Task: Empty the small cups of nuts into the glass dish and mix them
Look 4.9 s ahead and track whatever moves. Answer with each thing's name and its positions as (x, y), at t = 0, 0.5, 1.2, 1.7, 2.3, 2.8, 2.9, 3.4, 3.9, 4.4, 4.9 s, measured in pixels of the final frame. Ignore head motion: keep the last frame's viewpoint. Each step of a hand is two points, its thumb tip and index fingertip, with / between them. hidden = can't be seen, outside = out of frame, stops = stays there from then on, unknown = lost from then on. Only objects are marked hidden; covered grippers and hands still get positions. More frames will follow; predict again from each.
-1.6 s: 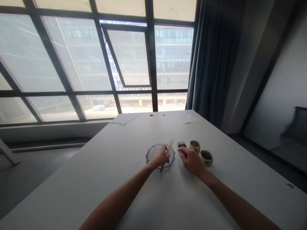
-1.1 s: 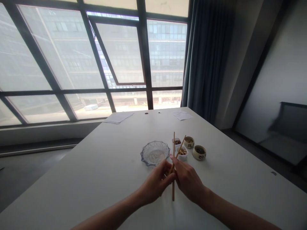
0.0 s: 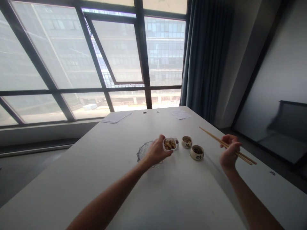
pair of wooden chopsticks: (227, 146) (211, 152) (216, 149) (212, 146) (206, 149) (190, 157) (188, 157) (166, 152) (167, 153) (191, 155) (210, 146)
small clear plastic cup: (169, 144) (150, 147) (180, 156) stops
small clear plastic cup: (177, 142) (177, 142) (177, 142) (175, 144) (159, 140) (152, 142) (151, 141) (149, 147) (149, 145) (150, 143) (166, 136)
left hand: (169, 149)/(167, 142) (148, 151)/(156, 151) (179, 154)/(178, 148) (174, 141)/(172, 138) (160, 142)/(161, 137) (146, 145)/(157, 146) (146, 144)/(157, 143) (152, 147)/(153, 140) (151, 146)/(153, 140) (146, 144)/(157, 145) (165, 138)/(165, 133)
right hand: (242, 144)/(222, 140) (222, 146)/(206, 148) (227, 142)/(213, 146) (214, 139)/(209, 143) (212, 141)/(200, 145) (190, 149)/(185, 155) (188, 150)/(183, 155) (162, 149)/(163, 156) (162, 147)/(165, 157) (192, 144)/(184, 154) (215, 137)/(204, 142)

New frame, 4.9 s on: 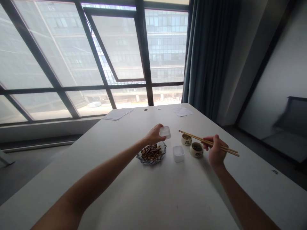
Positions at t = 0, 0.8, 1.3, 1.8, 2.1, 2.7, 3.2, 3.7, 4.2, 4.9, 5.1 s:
pair of wooden chopsticks: (209, 143) (216, 139) (215, 141) (210, 143) (209, 144) (225, 138) (227, 137) (228, 137) (230, 137) (178, 146) (167, 144)
small clear plastic cup: (165, 132) (175, 141) stops
beige ceramic cup with black lettering: (187, 139) (187, 139) (182, 127) (147, 140) (147, 142) (183, 129) (185, 134) (187, 139) stops
beige ceramic cup with black lettering: (196, 150) (196, 150) (196, 150) (196, 150) (196, 150) (196, 150) (196, 150) (199, 149) (194, 138) (148, 139) (148, 140)
right hand: (215, 134)/(204, 140) (223, 132)/(211, 137) (220, 133)/(209, 137) (214, 135)/(204, 139) (212, 135)/(203, 140) (233, 132)/(220, 134) (237, 131)/(224, 133) (238, 131)/(225, 133) (240, 131)/(227, 133) (177, 138)/(172, 144) (163, 137)/(163, 147)

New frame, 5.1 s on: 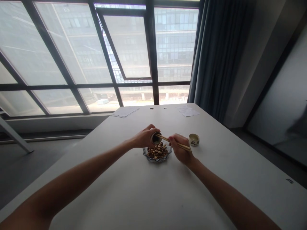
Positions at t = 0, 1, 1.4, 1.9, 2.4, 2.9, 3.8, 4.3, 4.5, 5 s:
pair of wooden chopsticks: (175, 143) (174, 144) (179, 146) (178, 143) (167, 147) (167, 148) (210, 145) (237, 142) (240, 143) (241, 142)
beige ceramic cup with black lettering: (155, 138) (155, 136) (157, 137) (154, 136) (153, 137) (153, 136) (161, 131) (203, 146) (202, 149) (202, 152)
left hand: (156, 145)/(161, 133) (160, 140)/(163, 134) (161, 140)/(164, 135) (153, 143)/(159, 131) (152, 142)/(158, 132) (153, 137)/(158, 134) (164, 134)/(165, 127) (203, 145)/(203, 141) (203, 147)/(202, 143) (201, 144)/(201, 140)
right hand: (170, 136)/(170, 146) (170, 138)/(167, 143) (175, 139)/(172, 144) (176, 136)/(171, 142) (162, 142)/(164, 153) (161, 140)/(164, 151) (207, 134)/(197, 139) (244, 135)/(232, 137) (247, 135)/(234, 137) (248, 136)/(236, 137)

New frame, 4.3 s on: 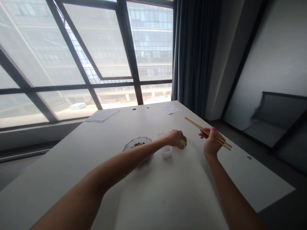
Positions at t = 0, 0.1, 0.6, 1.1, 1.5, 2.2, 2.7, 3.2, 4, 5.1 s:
pair of wooden chopsticks: (208, 134) (211, 134) (211, 133) (211, 133) (213, 133) (213, 134) (211, 135) (210, 135) (200, 138) (146, 143)
right hand: (213, 126)/(205, 130) (215, 126)/(207, 129) (216, 127)/(208, 129) (216, 127)/(208, 130) (218, 127)/(210, 130) (217, 127)/(209, 130) (215, 128)/(208, 131) (215, 128)/(207, 131) (208, 131)/(196, 135) (141, 139)/(147, 148)

